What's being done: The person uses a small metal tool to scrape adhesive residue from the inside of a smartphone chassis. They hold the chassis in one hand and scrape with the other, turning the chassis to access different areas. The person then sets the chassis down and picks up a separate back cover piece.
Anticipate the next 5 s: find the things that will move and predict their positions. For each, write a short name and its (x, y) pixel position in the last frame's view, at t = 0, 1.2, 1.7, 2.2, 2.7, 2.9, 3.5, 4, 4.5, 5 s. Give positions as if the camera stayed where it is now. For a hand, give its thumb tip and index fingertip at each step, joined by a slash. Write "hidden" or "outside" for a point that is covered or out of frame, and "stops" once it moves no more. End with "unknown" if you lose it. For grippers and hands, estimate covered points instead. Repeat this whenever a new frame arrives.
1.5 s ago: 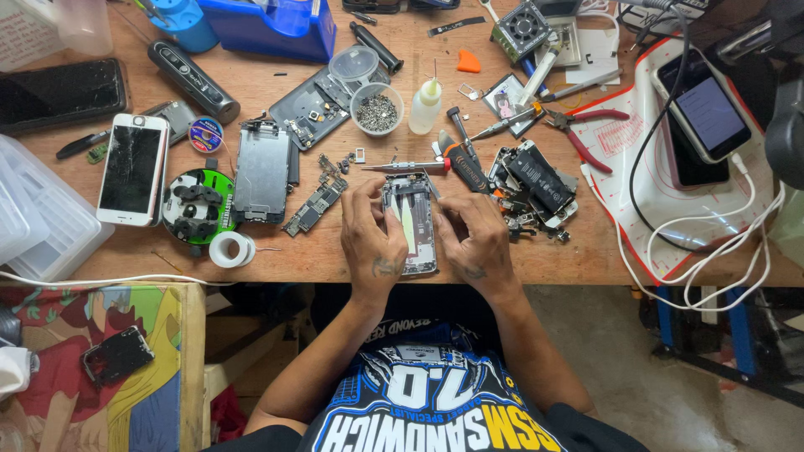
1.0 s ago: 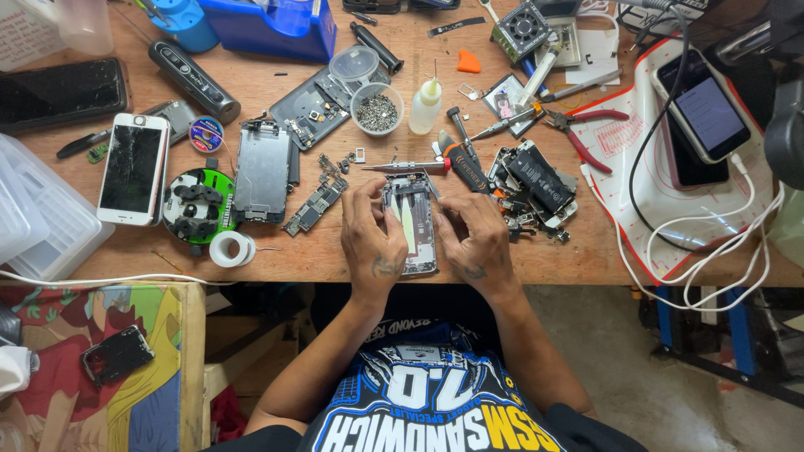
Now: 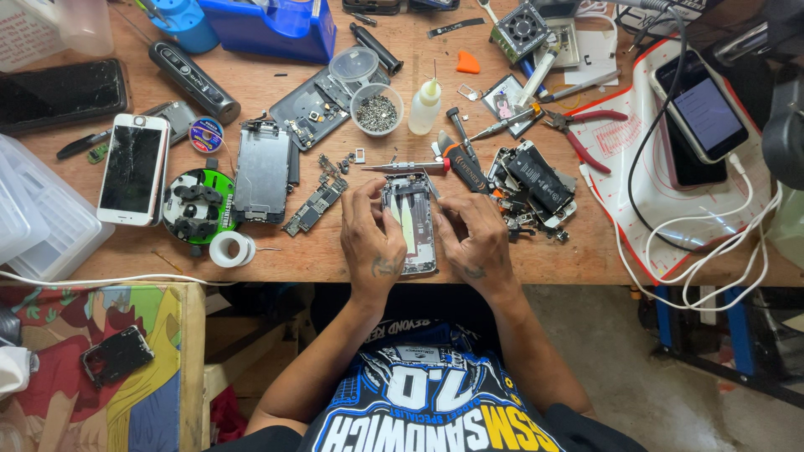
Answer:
open smartphone chassis: (412, 226) (412, 227) (412, 228) (411, 228) (410, 230) (413, 229) (410, 223) (408, 216) (407, 212) (396, 208)
left hand: (386, 215)/(380, 181) (386, 214)/(382, 182) (387, 213)/(383, 182) (386, 214)/(380, 182) (387, 216)/(379, 188) (389, 217)/(382, 187) (387, 202)/(378, 183) (386, 203)/(378, 176) (381, 195)/(375, 171) (374, 193)/(363, 168)
right hand: (428, 208)/(435, 192) (426, 207)/(433, 190) (428, 212)/(435, 196) (432, 218)/(439, 204) (426, 217)/(434, 199) (426, 217)/(434, 199) (425, 215)/(432, 197) (425, 210)/(432, 191) (423, 205)/(427, 180) (425, 161)/(420, 144)

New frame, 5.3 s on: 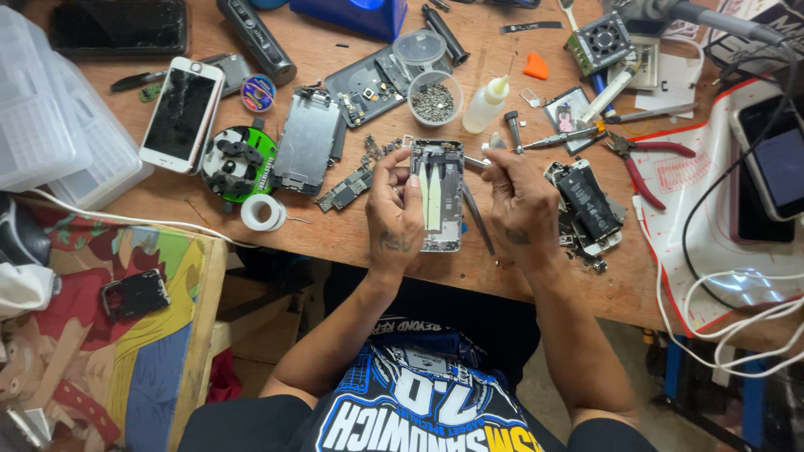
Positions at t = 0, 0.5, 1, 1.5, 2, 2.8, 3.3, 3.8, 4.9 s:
open smartphone chassis: (437, 196) (439, 198) (419, 194) (424, 187) (437, 201) (451, 212) (436, 219) (435, 223) (432, 227)
red-capped precision screwdriver: (477, 163) (476, 154) (474, 145) (467, 160) (463, 164) (472, 158) (471, 147) (461, 167) (465, 172)
left hand: (415, 179)/(409, 152) (417, 185)/(410, 146) (408, 185)/(398, 149) (407, 183)/(403, 160) (417, 195)/(417, 157) (434, 212)/(441, 179) (403, 190)/(441, 164) stops
right hand: (486, 158)/(482, 136) (465, 171)/(474, 161) (481, 154)/(488, 131) (460, 171)/(459, 175) (446, 176)/(445, 182) (449, 176)/(451, 176) (466, 164)/(456, 161) (444, 189)/(454, 186) (440, 201)/(450, 175)

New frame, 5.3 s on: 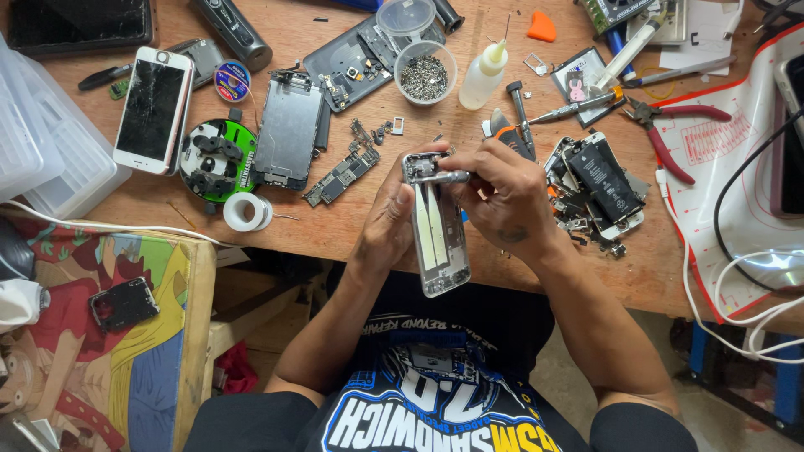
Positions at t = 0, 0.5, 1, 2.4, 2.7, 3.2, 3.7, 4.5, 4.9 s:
red-capped precision screwdriver: (452, 177) (458, 164) (465, 156) (464, 159) (457, 163) (452, 159) (457, 151) (451, 159) (444, 171)
left hand: (403, 187)/(441, 144) (400, 181)/(444, 153) (399, 182)/(437, 152) (407, 188)/(435, 154) (415, 200)/(439, 157) (420, 196)/(438, 158) (421, 194)/(439, 158) (420, 194)/(437, 158) (419, 205)/(434, 157)
right hand: (449, 182)/(446, 163) (439, 163)/(444, 160) (436, 159)/(439, 157) (435, 193)/(448, 167) (423, 199)/(442, 165) (434, 169)/(440, 169) (431, 163)/(433, 165) (427, 170)/(428, 162) (424, 179)/(429, 154)

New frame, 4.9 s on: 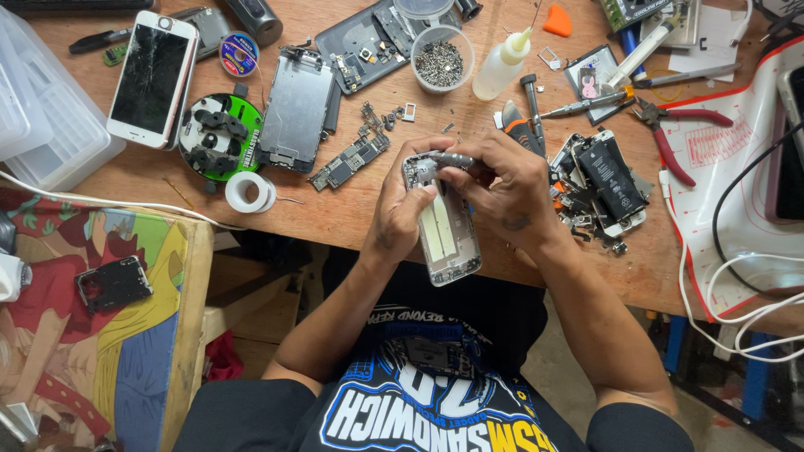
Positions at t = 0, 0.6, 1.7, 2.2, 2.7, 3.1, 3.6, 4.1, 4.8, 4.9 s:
red-capped precision screwdriver: (457, 161) (464, 146) (481, 146) (508, 146) (512, 155) (505, 162) (506, 161) (510, 158) (508, 166) (508, 166)
left hand: (428, 196)/(446, 147) (426, 189)/(443, 148) (407, 161)/(438, 141) (420, 171)/(438, 139) (419, 176)/(441, 138) (420, 170)/(441, 136) (422, 173)/(441, 138) (423, 175)/(442, 140) (426, 162)/(441, 141) (427, 163)/(441, 141)
right hand: (436, 169)/(443, 142) (451, 163)/(452, 162) (463, 152)/(465, 125) (498, 148)/(514, 132) (501, 148)/(508, 137) (499, 161)/(503, 152) (499, 163)/(503, 152) (507, 159)/(512, 154) (506, 169)/(511, 161) (507, 170)/(513, 161)

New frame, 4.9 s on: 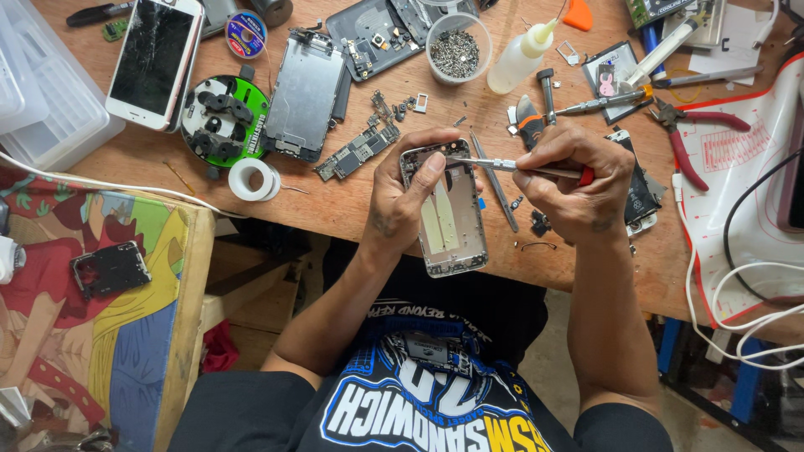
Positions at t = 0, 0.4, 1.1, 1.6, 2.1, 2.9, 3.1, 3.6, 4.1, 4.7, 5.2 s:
red-capped precision screwdriver: (523, 167) (528, 159) (543, 126) (481, 184) (476, 151) (466, 153) (467, 166) (460, 156) (471, 139) (488, 128) (520, 136)
left hand: (440, 160)/(455, 137) (438, 159)/(455, 135) (427, 168)/(449, 134) (435, 172)/(451, 136) (432, 188)/(465, 141) (438, 185)/(465, 137) (437, 186)/(466, 138) (437, 189)/(465, 143) (439, 185)/(463, 145) (435, 187)/(464, 141) (429, 173)/(452, 127)
right hand: (522, 171)/(528, 162) (527, 161)/(534, 157) (546, 139)/(546, 115) (454, 185)/(465, 157) (460, 155)/(472, 154) (438, 178)/(460, 143) (441, 171)/(462, 151) (456, 157)/(459, 147) (455, 146)/(466, 145) (466, 142)/(475, 150) (511, 133)/(512, 123)

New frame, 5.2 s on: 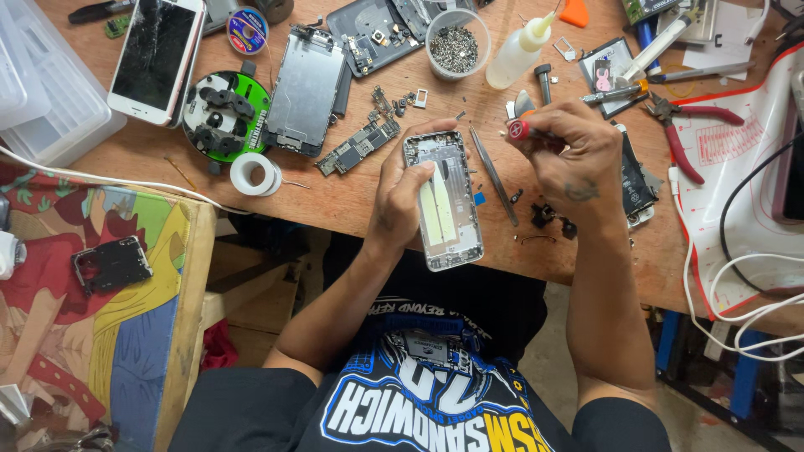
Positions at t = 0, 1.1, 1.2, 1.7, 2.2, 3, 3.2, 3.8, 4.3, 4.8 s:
open smartphone chassis: (443, 201) (435, 199) (437, 202) (449, 191) (433, 164) (417, 159) stops
red-capped precision screwdriver: (519, 131) (527, 171) (532, 155) (535, 145) (524, 137) (541, 141) (506, 164) (515, 177) (509, 178) (502, 169)
left hand: (428, 168)/(451, 122) (398, 142)/(448, 112) (406, 142)/(454, 112) (406, 141)/(447, 104) (472, 195)/(446, 120) (443, 173)/(426, 129) (456, 177)/(431, 129) stops
right hand: (510, 128)/(510, 117) (523, 171)/(513, 155) (521, 153)/(511, 134) (496, 141)/(498, 115) (486, 134)/(485, 119) (532, 148)/(565, 141) (495, 162)/(521, 167) (492, 166)/(514, 170) (489, 167)/(508, 175) (486, 159)/(503, 163)

